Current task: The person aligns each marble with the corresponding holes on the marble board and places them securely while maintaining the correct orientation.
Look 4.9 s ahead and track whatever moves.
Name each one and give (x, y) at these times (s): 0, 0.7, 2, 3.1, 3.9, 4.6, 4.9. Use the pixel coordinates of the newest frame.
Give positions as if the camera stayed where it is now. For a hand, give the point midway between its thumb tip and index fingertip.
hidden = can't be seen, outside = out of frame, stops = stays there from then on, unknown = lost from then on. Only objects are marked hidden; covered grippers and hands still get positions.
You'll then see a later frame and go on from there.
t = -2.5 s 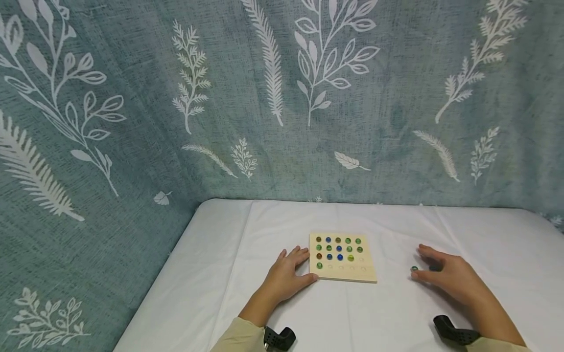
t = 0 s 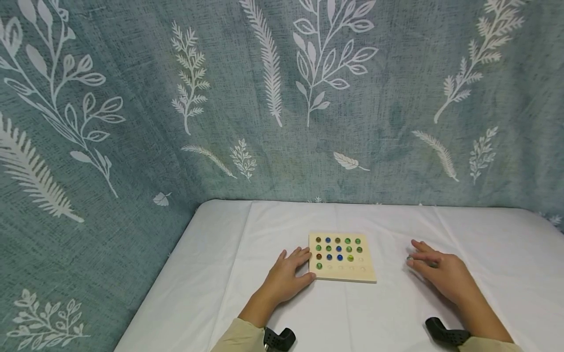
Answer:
dark green glass marble: (410, 258) (371, 251) (361, 257) stops
right hand: (408, 253) (371, 248) (361, 253) (409, 245) (430, 262) (423, 264) (422, 263)

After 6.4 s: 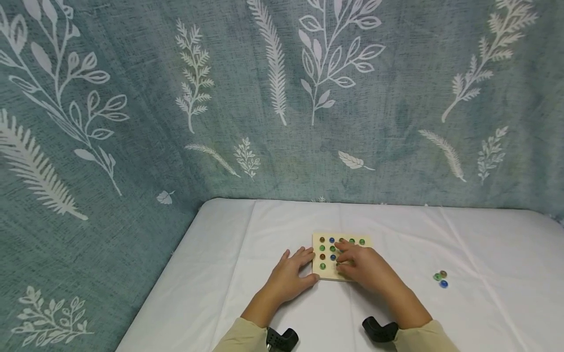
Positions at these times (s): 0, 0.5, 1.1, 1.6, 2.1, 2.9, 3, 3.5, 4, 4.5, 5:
green glass marble: (437, 277) (437, 277) (437, 277) (437, 277) (437, 277) (437, 277) (437, 277) (437, 276) (434, 274) (414, 270) (394, 266)
right hand: (341, 261) (336, 264) (338, 262) (376, 257) (428, 257) (433, 270) (433, 270) (432, 270) (432, 265) (426, 259) (393, 264)

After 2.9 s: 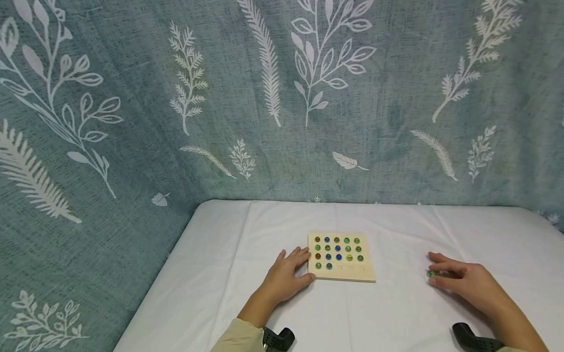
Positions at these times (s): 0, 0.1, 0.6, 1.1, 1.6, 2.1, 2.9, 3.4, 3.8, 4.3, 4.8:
green glass marble: (430, 274) (430, 274) (429, 273) (427, 271) (407, 267) (387, 264) (343, 264) stops
right hand: (426, 267) (426, 268) (425, 267) (425, 263) (419, 257) (387, 262) (344, 264) (342, 264) (344, 262) (376, 255) (422, 253)

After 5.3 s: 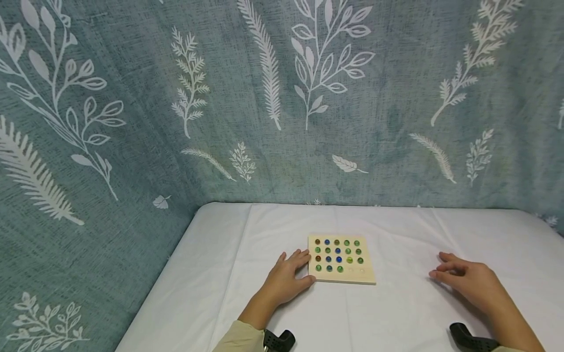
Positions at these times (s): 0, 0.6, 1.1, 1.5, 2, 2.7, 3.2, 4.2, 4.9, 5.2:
amber brown glass marble: hidden (431, 273) (431, 273) hidden hidden (357, 266) (351, 267) stops
right hand: (433, 266) (427, 269) (427, 269) (422, 260) (392, 255) (357, 263) (352, 266) (368, 260) (429, 262) (436, 272)

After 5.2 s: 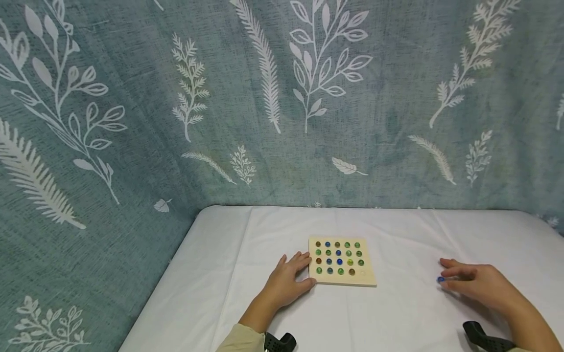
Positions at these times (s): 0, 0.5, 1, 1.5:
blue glass marble: (441, 280) (439, 280) (414, 266) (368, 266)
right hand: (437, 273) (434, 275) (412, 264) (371, 265)

